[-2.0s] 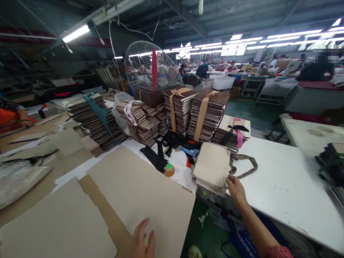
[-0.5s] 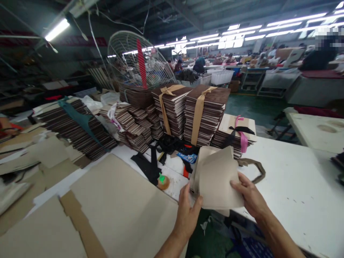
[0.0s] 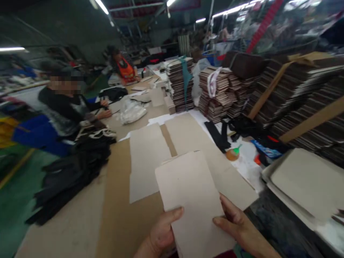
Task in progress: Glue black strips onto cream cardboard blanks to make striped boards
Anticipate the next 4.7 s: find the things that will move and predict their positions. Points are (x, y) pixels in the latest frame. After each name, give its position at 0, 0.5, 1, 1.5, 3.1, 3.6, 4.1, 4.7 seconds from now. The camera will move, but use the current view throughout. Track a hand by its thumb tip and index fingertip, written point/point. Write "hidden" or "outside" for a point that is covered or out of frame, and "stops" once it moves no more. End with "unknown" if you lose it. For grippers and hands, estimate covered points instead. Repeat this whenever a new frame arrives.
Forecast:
stack of cream cardboard blanks: (192, 204) (109, 246) outside outside outside (78, 257) outside outside
cream cardboard blank: hidden hidden (128, 220) (153, 206) (113, 218) stops
cream cardboard blank: hidden hidden hidden hidden hidden (128, 230) (151, 242) (114, 251)
right hand: (216, 216)/(209, 191) (134, 221)/(136, 212) (142, 195)/(144, 196) (155, 189)/(152, 191) (104, 237)/(106, 242) (143, 233)/(149, 228) (158, 252)/outside outside/(94, 255)

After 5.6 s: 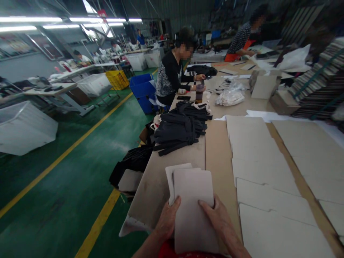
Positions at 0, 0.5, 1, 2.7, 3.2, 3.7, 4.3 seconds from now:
stack of cream cardboard blanks: (192, 208) (179, 207) (166, 205) (148, 201) (159, 205) (171, 209) (204, 212)
cream cardboard blank: hidden (200, 175) hidden (207, 154) stops
left hand: (180, 197)/(181, 195) (168, 195)/(173, 194) (152, 207)/(149, 204) (138, 199)/(138, 195) unknown
right hand: (201, 200)/(203, 198) (215, 171)/(210, 170) unknown

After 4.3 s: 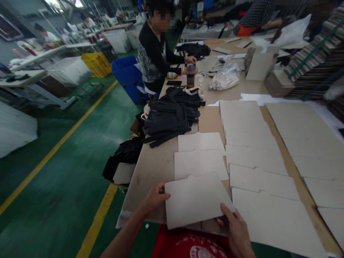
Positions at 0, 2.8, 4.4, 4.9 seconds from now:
stack of cream cardboard blanks: (198, 199) hidden (197, 191) (197, 191)

